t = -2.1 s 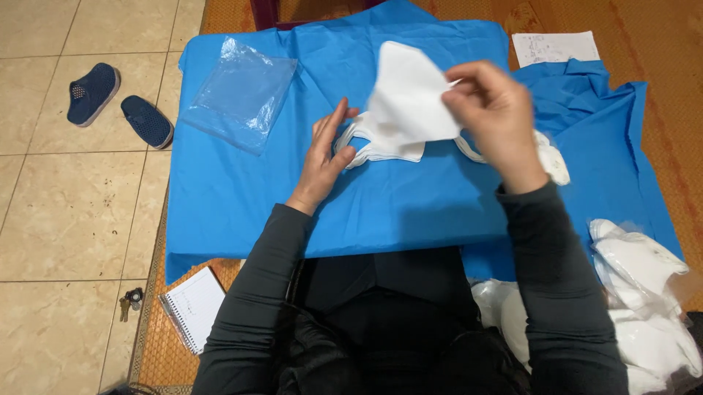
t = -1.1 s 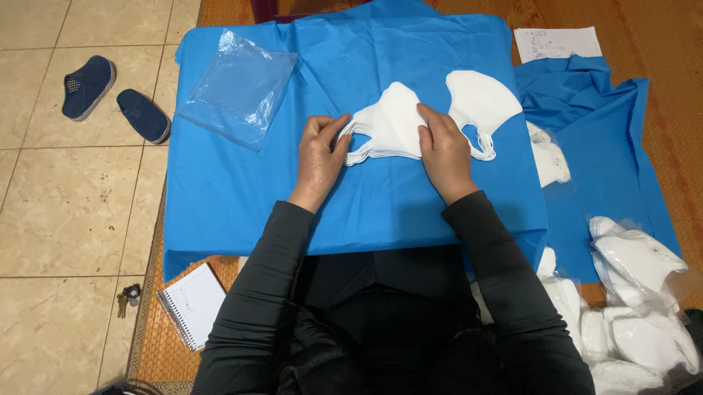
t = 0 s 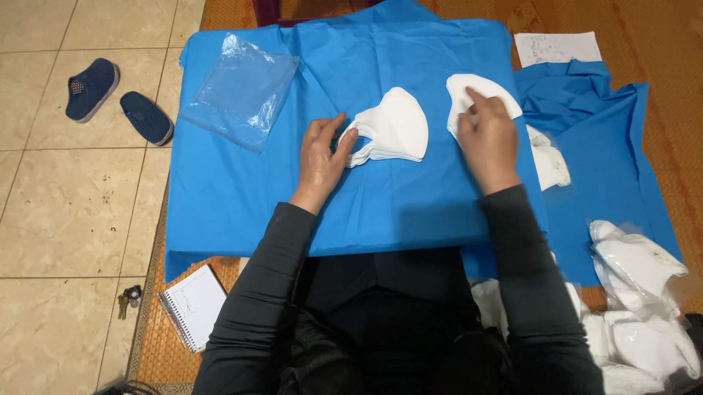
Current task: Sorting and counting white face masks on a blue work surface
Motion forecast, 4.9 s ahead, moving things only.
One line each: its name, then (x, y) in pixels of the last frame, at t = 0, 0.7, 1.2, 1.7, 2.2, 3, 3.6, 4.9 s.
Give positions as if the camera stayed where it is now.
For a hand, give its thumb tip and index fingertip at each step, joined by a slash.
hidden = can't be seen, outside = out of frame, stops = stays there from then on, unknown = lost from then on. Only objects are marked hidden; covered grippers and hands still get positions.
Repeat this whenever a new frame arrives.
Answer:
white face mask: (481, 103) (480, 99) (453, 88) (400, 105) (396, 122) stops
left hand: (356, 132)/(344, 116) (354, 130)/(344, 116) (358, 139)/(351, 107) (350, 130)/(336, 96) (351, 137)/(350, 115) (345, 146)/(355, 123) (354, 136)/(346, 116) (355, 134)/(345, 115)
right hand: (465, 117)/(467, 89) (484, 119)/(511, 75) (487, 88)/(479, 86) (428, 121)/(433, 91) (426, 131)/(425, 110) (425, 131)/(415, 121) (484, 110)/(485, 90) (505, 101)/(511, 97)

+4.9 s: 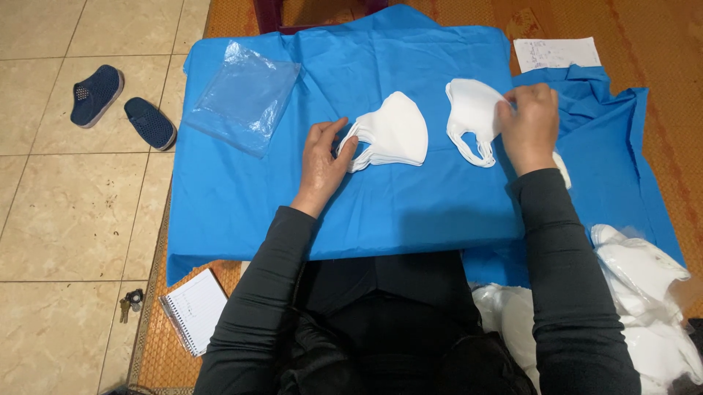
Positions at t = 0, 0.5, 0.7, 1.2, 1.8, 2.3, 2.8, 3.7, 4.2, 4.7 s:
white face mask: (478, 108) (484, 88) (483, 97) (483, 109) (399, 109) (394, 125) stops
left hand: (355, 138)/(346, 119) (354, 138)/(348, 117) (355, 138)/(349, 117) (356, 138)/(350, 117) (356, 138)/(343, 102) (352, 140)/(351, 118) (352, 143)/(351, 112) (354, 129)/(345, 113) (350, 126)/(345, 112) (352, 127)/(347, 106)
right hand: (504, 105)/(510, 101) (524, 80)/(513, 72) (516, 92)/(516, 83) (517, 102)/(516, 100) (435, 119)/(442, 83) (428, 130)/(417, 112) (426, 136)/(412, 126) (488, 122)/(499, 94) (487, 125)/(514, 93) (501, 98)/(506, 97)

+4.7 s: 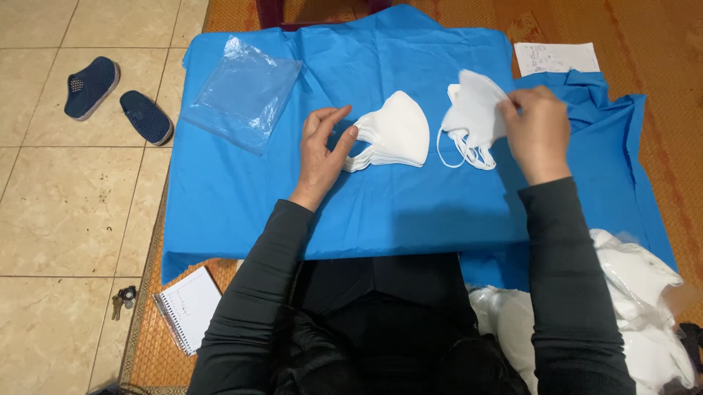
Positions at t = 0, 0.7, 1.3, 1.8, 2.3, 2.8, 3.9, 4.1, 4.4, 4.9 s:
white face mask: (479, 108) (407, 115) (397, 129) (397, 129) (401, 130) (401, 130) (401, 130) (401, 130) hidden hidden
white face mask: hidden (484, 113) (484, 113) (484, 113) (484, 113) (484, 113) (480, 111) (478, 106) (429, 106) (403, 116)
left hand: (355, 127)/(350, 106) (365, 149)/(358, 107) (362, 143)/(355, 117) (348, 143)/(355, 123) (359, 138)/(349, 120) (357, 135)/(347, 119) (358, 135)/(350, 115) (363, 136)/(355, 110) (360, 148)/(362, 105) (355, 138)/(354, 111)
right hand: (504, 103)/(508, 101) (431, 124)/(426, 110) (427, 136)/(422, 118) (426, 135)/(417, 124) (479, 117)/(476, 100) (497, 123)/(513, 93) (506, 118)/(513, 101) (508, 95)/(509, 94) (463, 102)/(464, 94) (436, 129)/(441, 100)

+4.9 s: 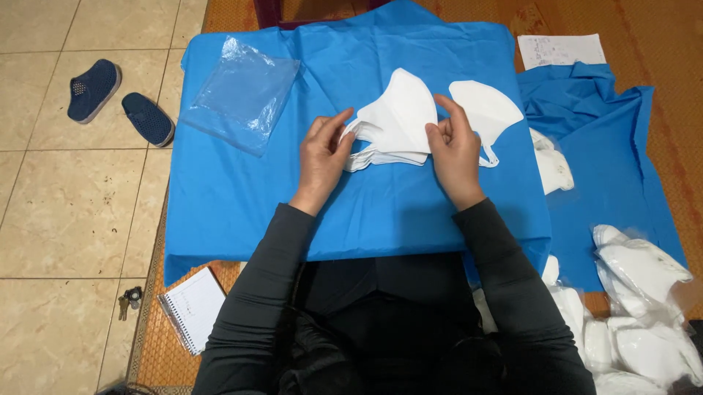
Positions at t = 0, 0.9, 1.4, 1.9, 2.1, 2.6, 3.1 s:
white face mask: (485, 109) (485, 109) (485, 109) (485, 109) (478, 107) (471, 108) (422, 117)
left hand: (353, 137)/(351, 110) (348, 143)/(354, 124) (354, 132)/(344, 116) (353, 132)/(343, 117) (352, 132)/(344, 117) (353, 131)/(348, 115) (352, 137)/(361, 112)
right hand: (435, 127)/(439, 97) (428, 137)/(415, 124) (484, 120)/(492, 92) (487, 120)/(508, 80) (487, 121)/(509, 81) (501, 105)/(500, 99) (460, 108)/(457, 113)

